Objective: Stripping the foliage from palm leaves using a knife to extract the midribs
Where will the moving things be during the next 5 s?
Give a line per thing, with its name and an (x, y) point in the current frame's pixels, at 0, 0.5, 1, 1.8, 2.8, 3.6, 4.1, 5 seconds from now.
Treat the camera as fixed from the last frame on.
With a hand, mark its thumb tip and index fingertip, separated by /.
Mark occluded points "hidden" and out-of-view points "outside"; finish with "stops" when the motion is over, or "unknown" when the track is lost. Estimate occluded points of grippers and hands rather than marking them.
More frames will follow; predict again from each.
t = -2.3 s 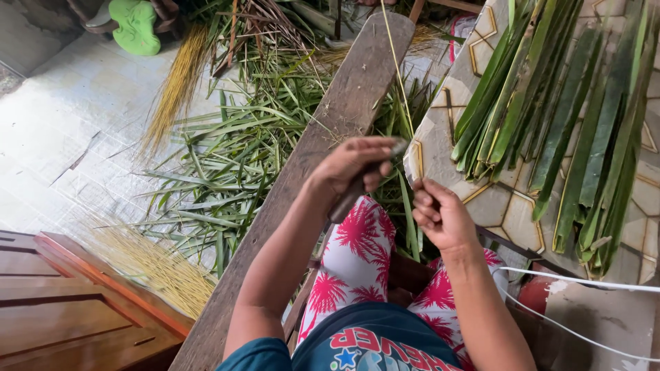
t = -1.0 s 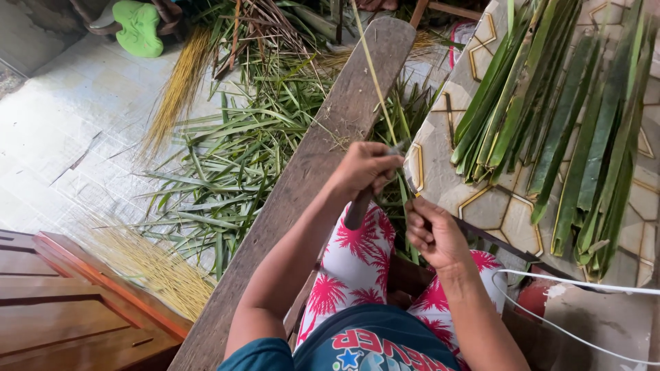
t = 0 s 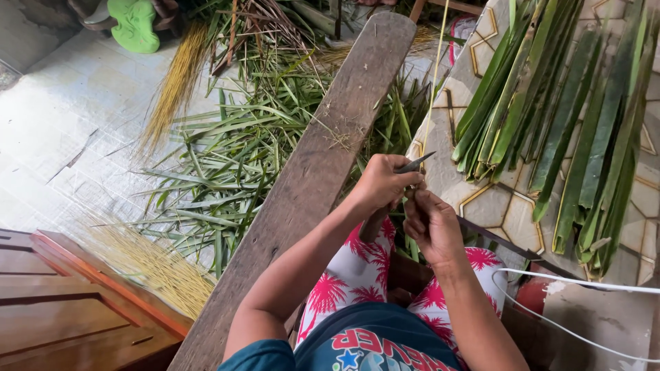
knife with wooden handle: (390, 196) (379, 187) (393, 202) (387, 194) (384, 189) (376, 185) stops
thin palm midrib: (433, 93) (496, 87) (540, 149) hidden (480, 335) (428, 261) (425, 257) (431, 266)
left hand: (419, 176)/(418, 177) (407, 174)/(406, 178) (425, 200)/(423, 205) (406, 164)/(409, 170) (394, 167)/(402, 166) (391, 161)/(398, 153) (396, 168)/(402, 160) (391, 165)/(398, 156)
right hand: (418, 195)/(408, 196) (546, 332)/(520, 325) (575, 172)/(566, 158) unknown

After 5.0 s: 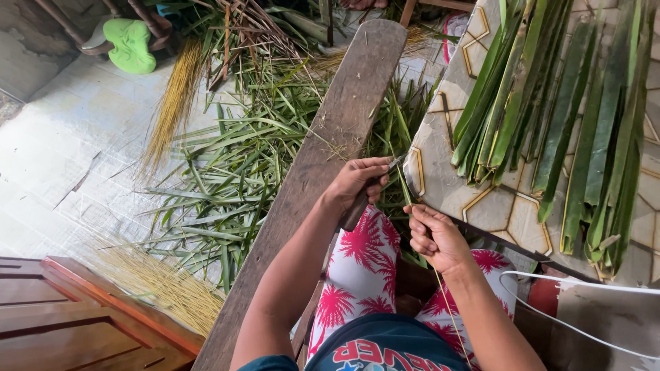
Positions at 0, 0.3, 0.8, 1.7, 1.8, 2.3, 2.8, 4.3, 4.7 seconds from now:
thin palm midrib: (433, 268) (433, 269) (435, 270) (422, 219) (422, 219) (426, 225) (442, 274) (447, 274) (445, 268)
left hand: (387, 168)/(393, 159) (389, 170)/(394, 158) (385, 166)/(387, 149) (388, 169)/(384, 133) (387, 167)/(384, 134) (380, 159)/(383, 147) (377, 158)/(379, 139) (375, 153)/(380, 140) (391, 170)/(396, 149)
right hand: (416, 208)/(405, 207) (418, 213)/(406, 212) (419, 215)/(408, 215) (417, 198)/(410, 198) (416, 200)/(410, 201) (421, 210)/(413, 210) (423, 208)/(414, 209) (425, 220)/(414, 223) (425, 208)/(414, 208)

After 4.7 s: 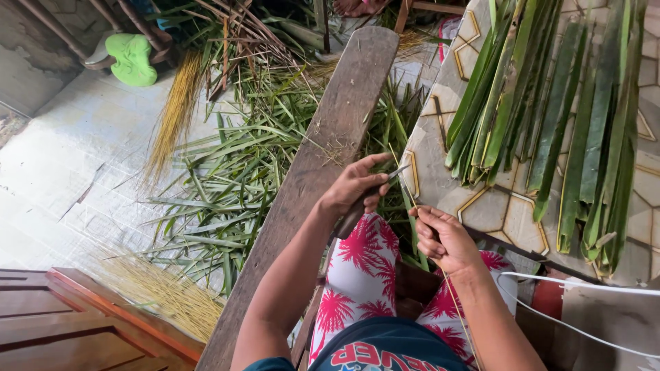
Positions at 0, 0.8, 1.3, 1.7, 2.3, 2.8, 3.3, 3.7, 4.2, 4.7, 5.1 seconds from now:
knife with wooden handle: (366, 198) (367, 200) (371, 198) (351, 190) (95, 182) (117, 270) (127, 308) (186, 262) (268, 199) (310, 138) (361, 130)
thin palm midrib: (442, 270) (418, 223) (417, 219) (405, 215) (142, 144) hidden hidden hidden hidden hidden hidden
small clump of leaf shavings: (332, 155) (332, 155) (332, 155) (332, 155) (332, 155) (332, 155) (332, 155) (332, 155) (332, 155) (354, 106) hidden
left hand: (385, 175)/(390, 153) (379, 176)/(385, 154) (407, 200)/(411, 183) (391, 194)/(392, 189) (138, 153)/(138, 147) (123, 269)/(124, 271) (137, 304)/(122, 310) (156, 246)/(158, 250) (280, 176)/(277, 155) (318, 127)/(313, 112) (373, 125)/(373, 99)
right hand: (421, 211)/(410, 211) (419, 226)/(411, 225) (420, 220)/(412, 220) (412, 229)/(405, 228) (427, 271)/(420, 271) (435, 265)/(428, 264) stops

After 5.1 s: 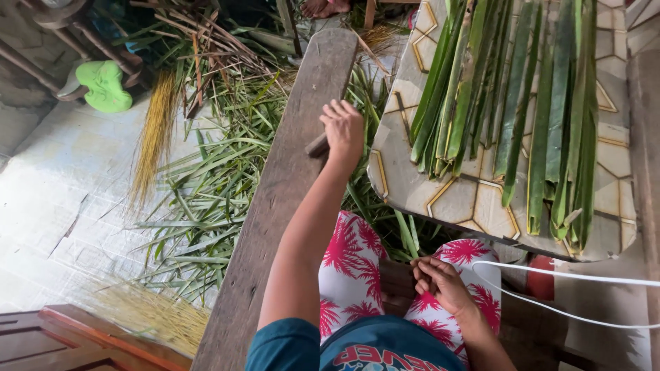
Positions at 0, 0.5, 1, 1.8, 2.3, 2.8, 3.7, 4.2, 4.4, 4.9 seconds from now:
knife with wooden handle: (332, 134) (311, 111) (336, 124) (350, 170) stops
narrow folded palm leaf: hidden hidden hidden (582, 119) (582, 119) (582, 119) (582, 119) (582, 119) (581, 120) (595, 122)
left hand: (343, 128)/(340, 102) (320, 99)/(319, 96) (349, 116)/(353, 110) (360, 148)/(364, 151) stops
right hand: (419, 266)/(410, 264) (421, 267)/(412, 265) (421, 272)/(411, 272) (588, 316)/(572, 313) (534, 189)/(532, 185) (496, 171)/(505, 174) (581, 175)/(588, 177) (555, 178)/(570, 186) (565, 181)/(573, 185) (601, 170)/(593, 170)

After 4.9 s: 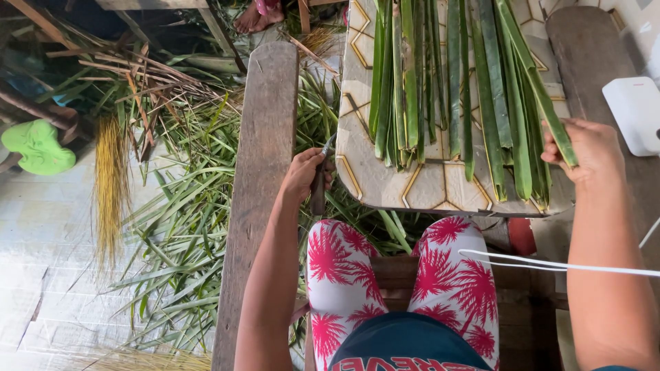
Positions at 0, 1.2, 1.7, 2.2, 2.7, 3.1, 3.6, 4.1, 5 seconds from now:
knife with wooden handle: (320, 177) (319, 176) (320, 177) (319, 177) (321, 175) (320, 175) (313, 168) (346, 172) (390, 217)
narrow folded palm leaf: (536, 82) (546, 74) (548, 93) stops
broad dark green palm leaf: (496, 70) (496, 70) (496, 70) (495, 71) (509, 61) (525, 49) (519, 58) (455, 71) (418, 76)
left hand: (322, 153)/(328, 157) (323, 153)/(329, 158) (323, 154)/(329, 159) (322, 154)/(328, 159) (322, 152)/(328, 158) (322, 152)/(328, 158) (312, 147)/(319, 149) (362, 149)/(359, 158) (415, 200)/(413, 195)
right hand: (551, 124)/(545, 125) (565, 133)/(564, 124) (511, 137)/(519, 133) (495, 137)/(508, 137) (525, 110)/(529, 108) (551, 102)/(538, 92) (541, 107)/(544, 111) (453, 142)/(461, 124) (450, 154)/(449, 139)

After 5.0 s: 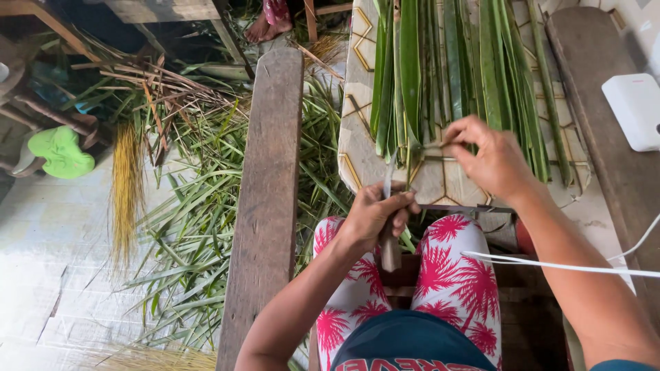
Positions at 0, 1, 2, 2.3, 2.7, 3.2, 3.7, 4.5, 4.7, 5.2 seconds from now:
knife with wooden handle: (388, 214) (348, 221) (335, 243) (333, 243) (327, 235) (334, 235) (329, 234) (331, 236) (328, 238) (315, 237)
broad dark green palm leaf: (410, 77) (250, 133) (248, 138) (244, 135) (240, 136) (251, 122) (245, 128) (236, 146) (235, 146) (229, 155)
left hand: (412, 198)/(411, 193) (352, 194)/(350, 194) (333, 213)/(333, 216) (331, 211)/(335, 220) (311, 212)/(325, 217) (324, 213)/(329, 206) (324, 212)/(325, 199) (328, 214)/(333, 203) (328, 213)/(332, 200) (323, 210)/(327, 202)

